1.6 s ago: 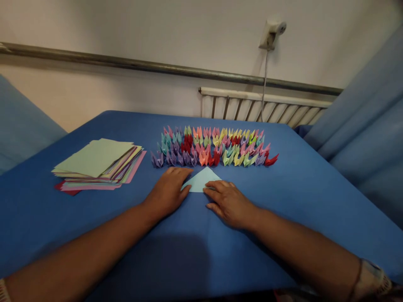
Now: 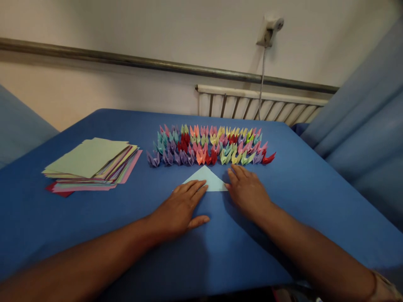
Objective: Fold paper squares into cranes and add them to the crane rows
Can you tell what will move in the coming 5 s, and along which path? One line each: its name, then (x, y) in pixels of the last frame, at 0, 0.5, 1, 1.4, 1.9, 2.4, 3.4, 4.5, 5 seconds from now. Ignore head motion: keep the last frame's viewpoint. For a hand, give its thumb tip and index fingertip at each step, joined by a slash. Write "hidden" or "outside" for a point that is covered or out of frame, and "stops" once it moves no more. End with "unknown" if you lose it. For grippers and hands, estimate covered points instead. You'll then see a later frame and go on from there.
light blue paper square: (205, 180) (204, 179) (203, 181) (205, 180) (203, 181) (209, 198) (212, 186) (209, 181) (206, 181)
left hand: (209, 220)/(210, 189) (214, 218)/(209, 180) (196, 202)/(183, 172) (202, 216)/(198, 183) (195, 190)/(196, 166) (188, 199)/(197, 209) (194, 194)/(199, 196) (197, 194)/(208, 179) (200, 221)/(199, 185)
right hand: (227, 185)/(226, 174) (197, 207)/(204, 177) (207, 203)/(220, 176) (209, 199)/(218, 176) (215, 191)/(213, 187) (216, 182)/(217, 165) (237, 191)/(217, 178) (216, 184)/(218, 172) (221, 185)/(213, 174)

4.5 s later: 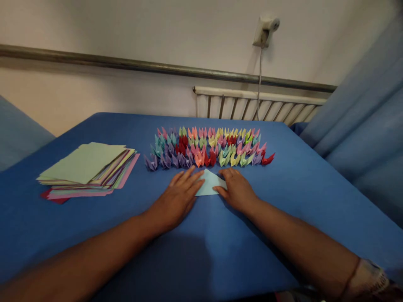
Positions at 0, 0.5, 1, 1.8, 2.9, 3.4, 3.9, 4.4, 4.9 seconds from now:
light blue paper square: (208, 184) (205, 184) (206, 180) (206, 183) (203, 179) (205, 184) (208, 183) (202, 175) (206, 196)
left hand: (197, 198)/(207, 182) (200, 225)/(198, 188) (219, 234)/(219, 187) (202, 216)/(194, 182) (212, 233)/(212, 190) (201, 212)/(195, 181) (198, 199)/(199, 176) (192, 182)/(191, 178) (187, 188)/(181, 162)
right hand: (215, 187)/(217, 175) (221, 187)/(212, 176) (198, 219)/(197, 188) (215, 189)/(221, 172) (202, 204)/(200, 180) (219, 184)/(221, 172) (214, 191)/(221, 182) (219, 184)/(218, 174) (214, 192)/(211, 182)

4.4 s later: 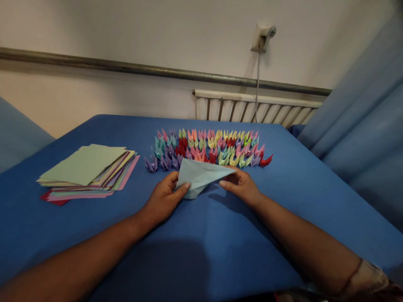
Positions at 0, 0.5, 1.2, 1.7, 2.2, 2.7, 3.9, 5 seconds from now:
light blue paper square: (201, 176) (206, 196) (209, 191) (209, 189) (208, 190) (207, 188) (203, 192) (203, 191)
left hand: (192, 183)/(191, 179) (187, 188)/(181, 163) (196, 204)/(202, 194) (196, 194)/(193, 171) (207, 224)/(207, 191) (212, 238)/(213, 198) (200, 203)/(209, 191) (199, 205)/(204, 201)
right hand: (218, 184)/(218, 175) (214, 193)/(210, 183) (221, 200)/(216, 175) (229, 193)/(226, 180) (199, 226)/(208, 189) (207, 209)/(214, 184) (211, 204)/(200, 193) (210, 212)/(202, 208)

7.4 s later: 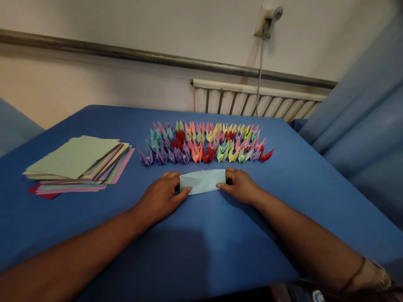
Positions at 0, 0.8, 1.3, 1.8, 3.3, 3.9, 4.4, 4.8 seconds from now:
light blue paper square: (203, 181) (202, 182) (202, 180) (200, 183) (200, 178) (199, 180) (198, 179) (198, 173)
left hand: (190, 188)/(186, 186) (201, 216)/(203, 184) (200, 221)/(203, 185) (192, 185)/(192, 173) (194, 184)/(191, 188) (193, 185)/(190, 190) (192, 185)/(189, 191) (188, 177)/(186, 184)

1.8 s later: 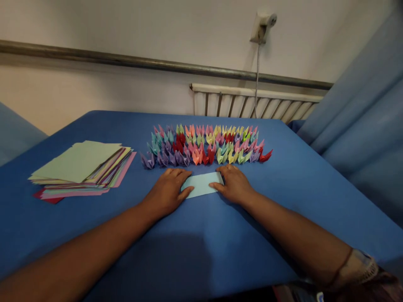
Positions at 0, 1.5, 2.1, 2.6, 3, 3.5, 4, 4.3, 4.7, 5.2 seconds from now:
light blue paper square: (201, 185) (201, 180) (200, 182) (199, 181) (199, 175) (203, 175) (202, 175) (202, 175) (200, 173) (201, 177)
left hand: (193, 187)/(193, 175) (195, 185)/(193, 190) (194, 187)/(191, 192) (193, 187)/(191, 193) (189, 179)/(188, 186) (189, 180)/(190, 189) (186, 179)/(189, 186) (187, 180)/(188, 187) (186, 177)/(185, 185) (189, 184)/(189, 186)
right hand: (211, 184)/(216, 171) (211, 183)/(211, 183) (209, 188)/(215, 195) (209, 187)/(214, 195) (213, 179)/(214, 181) (216, 175)/(218, 180) (216, 176)/(218, 185) (216, 177)/(216, 185) (215, 177)/(217, 183) (213, 181)/(215, 186)

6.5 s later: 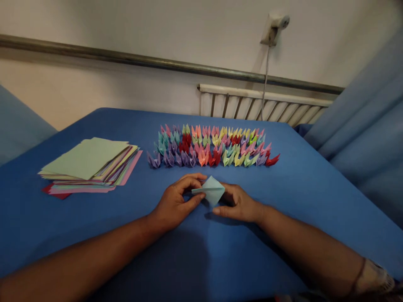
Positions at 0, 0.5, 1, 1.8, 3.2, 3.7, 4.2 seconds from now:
left hand: (204, 195)/(201, 194) (205, 190)/(200, 188) (202, 184)/(199, 178) (200, 198)/(204, 189) (199, 197)/(207, 196) (205, 203)/(209, 200) (201, 197)/(209, 196)
right hand: (211, 212)/(202, 197) (211, 197)/(207, 195) (211, 188)/(215, 189) (209, 203)/(209, 194) (217, 196)/(209, 194) (214, 195)/(209, 194) (216, 185)/(214, 186)

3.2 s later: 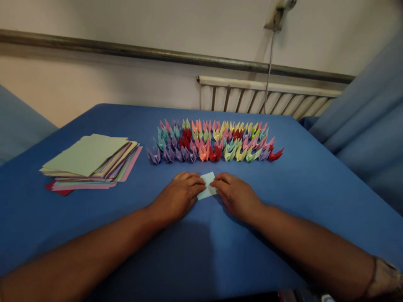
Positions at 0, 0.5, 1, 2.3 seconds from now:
left hand: (199, 193)/(208, 191) (206, 198)/(210, 195) (202, 193)/(210, 192) (204, 189)/(205, 191)
right hand: (218, 191)/(210, 189) (215, 190)/(210, 189) (217, 181)/(215, 182) (214, 183)/(217, 184)

